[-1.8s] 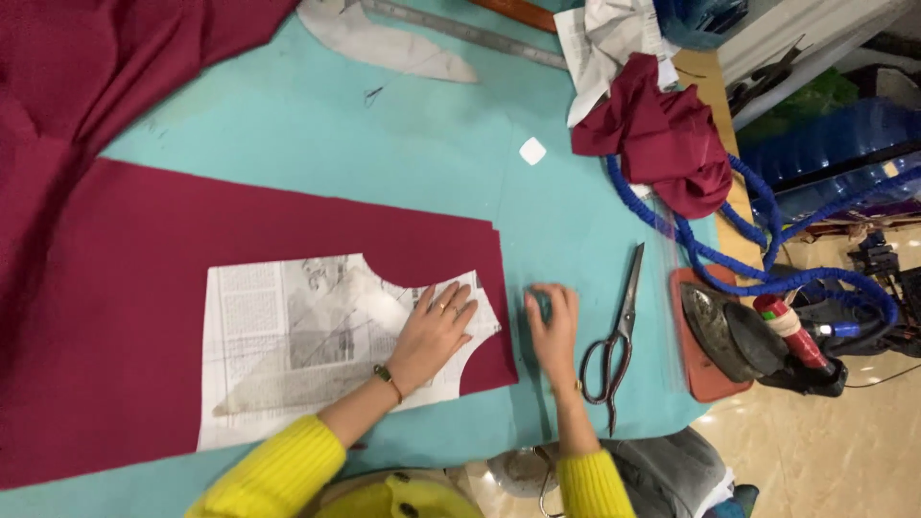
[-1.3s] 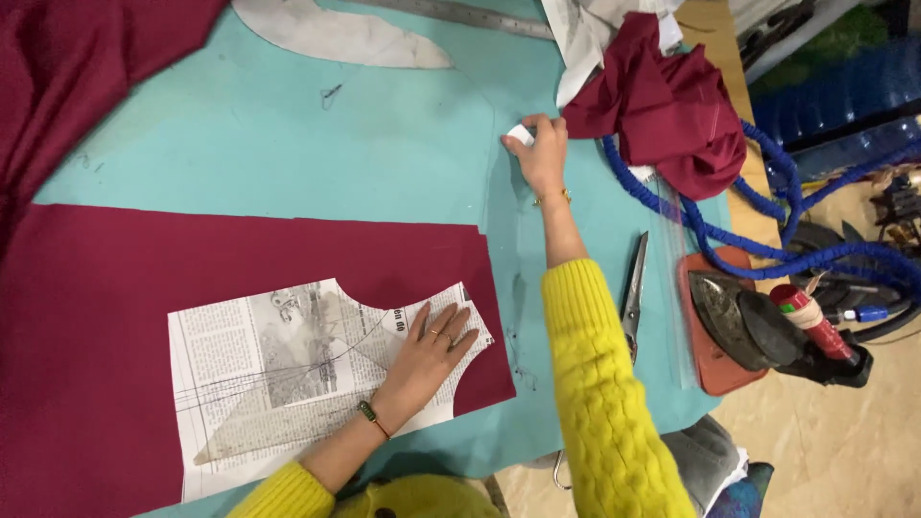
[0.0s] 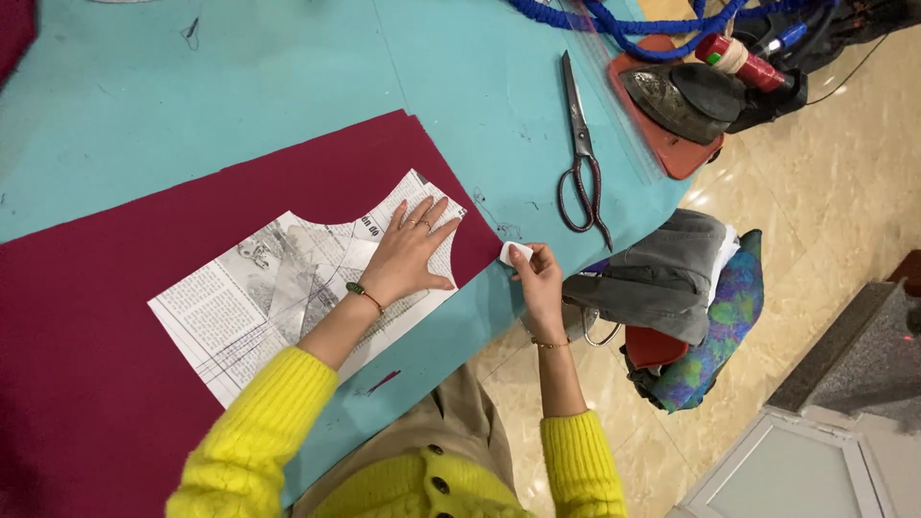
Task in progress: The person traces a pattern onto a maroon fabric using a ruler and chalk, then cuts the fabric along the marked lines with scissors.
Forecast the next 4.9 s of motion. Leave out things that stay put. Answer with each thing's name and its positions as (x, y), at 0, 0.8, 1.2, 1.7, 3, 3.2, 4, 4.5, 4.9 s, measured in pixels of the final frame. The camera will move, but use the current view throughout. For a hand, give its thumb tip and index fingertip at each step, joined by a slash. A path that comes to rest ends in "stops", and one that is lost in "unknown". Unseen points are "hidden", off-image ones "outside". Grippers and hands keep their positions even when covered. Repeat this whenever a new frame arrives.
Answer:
white tailor's chalk: (515, 255) (471, 269) (523, 243) (472, 227) (484, 203) (470, 224) (456, 257) (459, 244) (458, 249)
left hand: (450, 289)/(459, 221) (450, 279)/(454, 218) (444, 274)/(456, 222) (440, 265)/(457, 222) (442, 266)/(456, 222) (441, 260)/(456, 223) (441, 250)/(458, 222) (443, 260)/(457, 223) (443, 259)/(458, 222)
right hand: (511, 248)/(516, 252) (462, 272)/(467, 270) (524, 245)/(529, 246) (472, 223)/(481, 215) (491, 202)/(496, 194) (474, 218)/(480, 213) (458, 253)/(459, 248) (465, 242)/(471, 233) (460, 254)/(466, 246)

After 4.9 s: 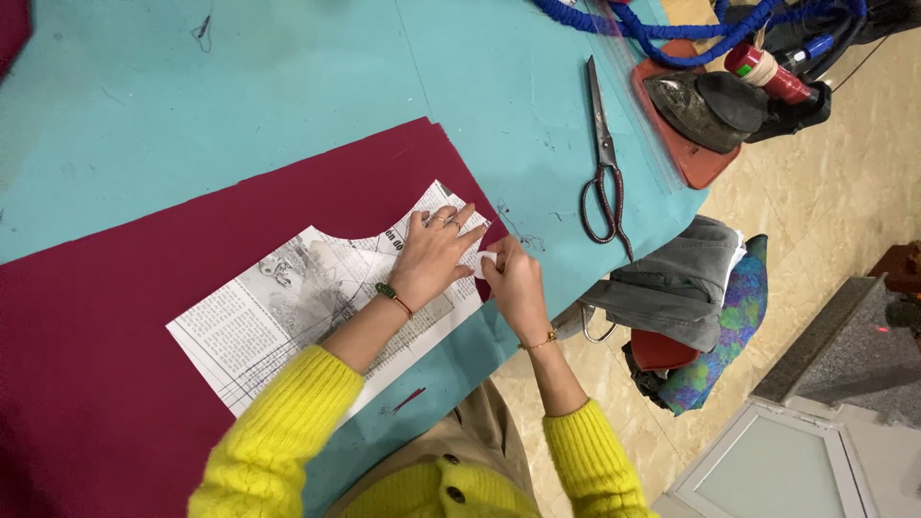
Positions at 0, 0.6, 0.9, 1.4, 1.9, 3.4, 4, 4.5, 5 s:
white tailor's chalk: (486, 263) (488, 278) (485, 280) (497, 300) (485, 294) (644, 129) (649, 124) (767, 272) (668, 343)
long clear ruler with red markings: (630, 76) (630, 76) (630, 76) (630, 76) (630, 76) (624, 62) (624, 55) (703, 146) (564, 113)
left hand: (468, 271)/(484, 233) (470, 291)/(485, 232) (469, 293)/(485, 230) (470, 293)/(484, 230) (470, 295)/(484, 230) (472, 291)/(485, 221) (476, 291)/(485, 221) (504, 273)/(506, 225) (669, 293)/(673, 259)
right hand: (486, 266)/(491, 258) (489, 282)/(494, 266) (489, 284)/(491, 270) (501, 302)/(495, 293) (491, 296)/(487, 287) (641, 130)/(657, 130) (650, 122)/(659, 129) (773, 271)/(770, 297) (677, 343)/(669, 338)

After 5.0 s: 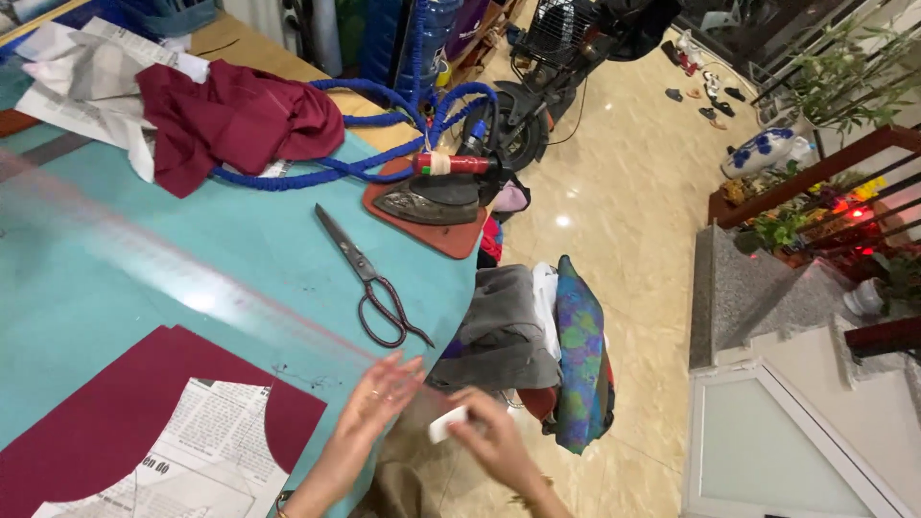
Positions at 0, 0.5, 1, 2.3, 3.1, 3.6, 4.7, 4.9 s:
white tailor's chalk: (448, 424) (397, 451) (413, 455) (404, 419) (401, 414) (236, 364) (421, 408) (434, 422)
long clear ruler with red markings: (216, 295) (251, 373) (270, 459) (281, 404) (278, 404) (260, 399) (285, 412) (286, 409)
left hand: (393, 393)/(404, 353) (235, 409)/(258, 401) (292, 478)/(240, 453) (236, 397)/(181, 386) (242, 396)/(184, 383) (248, 400)/(225, 395) (253, 395)/(211, 390) (255, 394)/(209, 391)
right hand: (450, 421)/(451, 418) (399, 452)/(407, 441) (409, 447)/(421, 455) (402, 412)/(411, 425) (400, 409)/(412, 422) (240, 371)/(230, 347) (423, 405)/(425, 407) (430, 412)/(444, 419)

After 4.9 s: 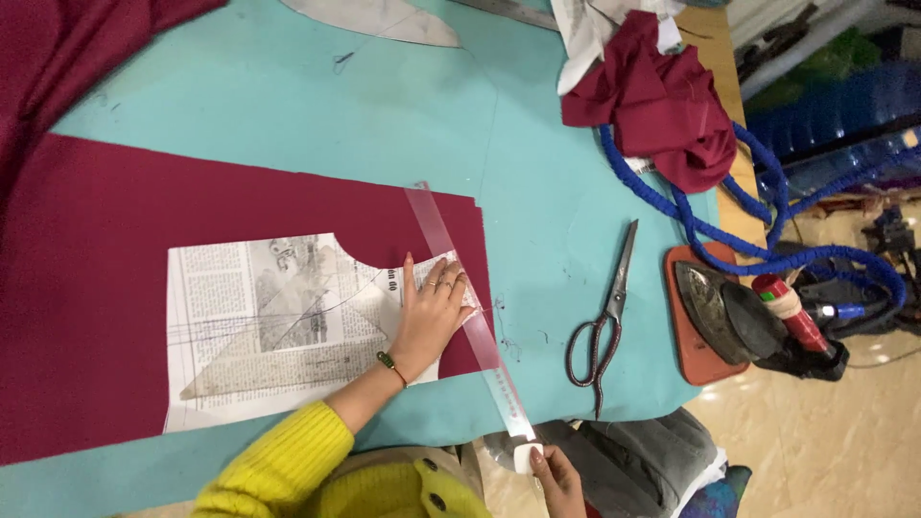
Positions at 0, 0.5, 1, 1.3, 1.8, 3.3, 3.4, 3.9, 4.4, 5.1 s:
white tailor's chalk: (528, 458) (474, 332) (333, 213) (339, 200) (359, 194) (377, 244) (380, 243) (357, 245) (367, 270) (368, 274)
long clear ruler with red markings: (482, 342) (306, 224) (228, 240) (228, 230) (217, 231) (234, 248) (240, 249) (248, 259) (258, 275) (262, 330)
left hand: (475, 308)/(460, 276) (284, 292)/(267, 252) (115, 260)/(108, 258) (123, 242)/(116, 250) (112, 239)/(102, 246) (113, 256)/(110, 260) (118, 256)/(118, 260) (130, 282)/(124, 285) (237, 315)/(219, 297) (350, 289)/(333, 252)
right hand: (535, 448)/(536, 466) (482, 325)/(484, 335) (330, 207)/(338, 214) (337, 191)/(346, 199) (358, 188)/(368, 193) (371, 242)/(379, 241) (373, 240)/(380, 240) (352, 238)/(362, 243) (358, 261)/(368, 265) (370, 272)/(377, 272)

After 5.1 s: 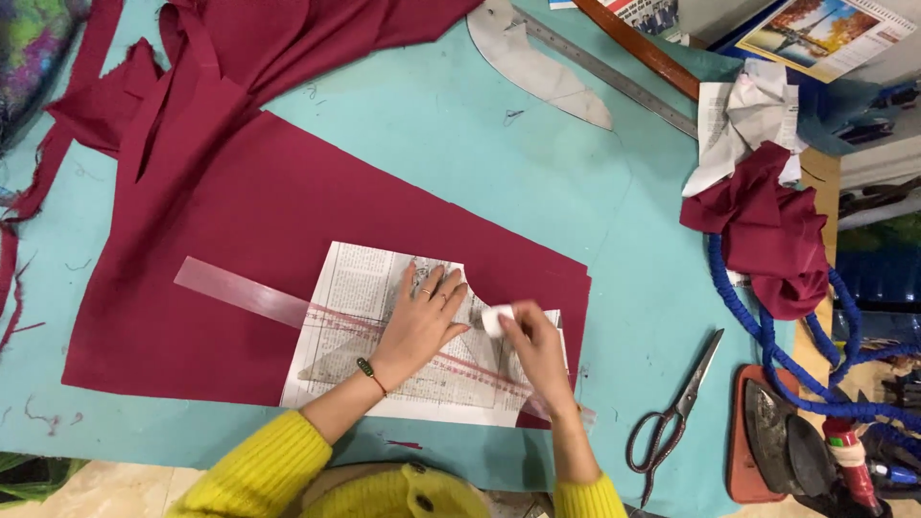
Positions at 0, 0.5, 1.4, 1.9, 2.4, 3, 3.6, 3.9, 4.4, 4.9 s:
white tailor's chalk: (497, 319) (478, 270) (478, 266) (475, 280) (495, 295) (494, 309) (501, 310) (510, 311) (524, 313) (541, 315)
left hand: (469, 325)/(465, 287) (462, 326)/(466, 284) (461, 329)/(467, 290) (461, 330)/(467, 294) (463, 342)/(471, 305) (464, 352)/(475, 309) (497, 371)/(497, 324) (497, 369)/(497, 325) (519, 375)/(521, 331) (520, 365)/(526, 324)
right hand: (500, 319)/(504, 320) (479, 272)/(483, 260) (481, 266)/(486, 256) (475, 283)/(476, 273) (497, 301)/(489, 286) (509, 317)/(500, 315) (511, 307)/(504, 306) (519, 314)/(514, 318) (528, 309)/(532, 317) (554, 313)/(552, 321)

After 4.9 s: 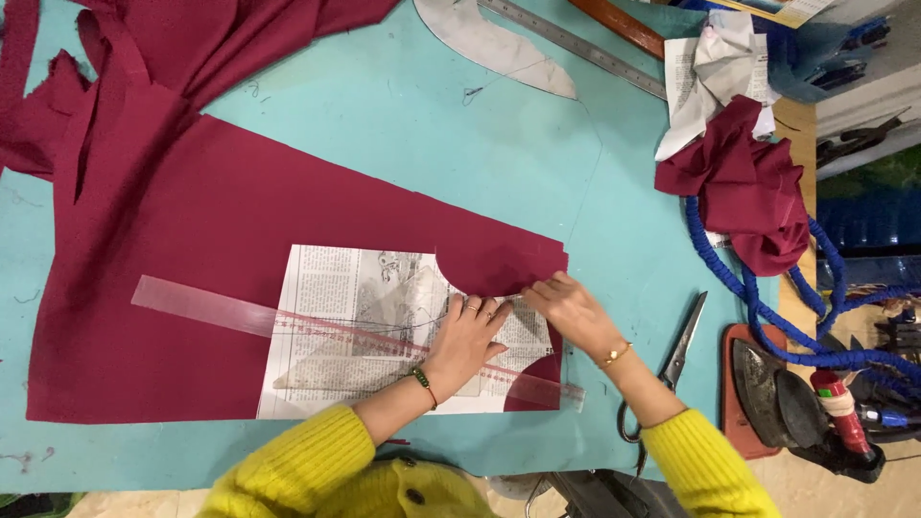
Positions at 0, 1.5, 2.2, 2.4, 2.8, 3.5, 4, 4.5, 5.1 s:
white tailor's chalk: (518, 296) (542, 281) (564, 284) (568, 292) (558, 330) (547, 408) (542, 386) (485, 356) (473, 393)
left hand: (503, 348)/(505, 307) (512, 339)/(516, 303) (506, 340)/(515, 302) (504, 352)/(515, 329) (507, 358)/(511, 350) (509, 352)/(506, 346) (508, 372)/(522, 350) (406, 307)/(397, 282) (311, 353)/(287, 313)
right hand: (530, 293)/(529, 301) (546, 281)/(552, 287) (574, 282)/(577, 291) (575, 294)/(578, 295) (564, 325)/(559, 328) (551, 405)/(555, 409) (546, 380)/(548, 385) (491, 350)/(494, 355) (477, 387)/(483, 385)

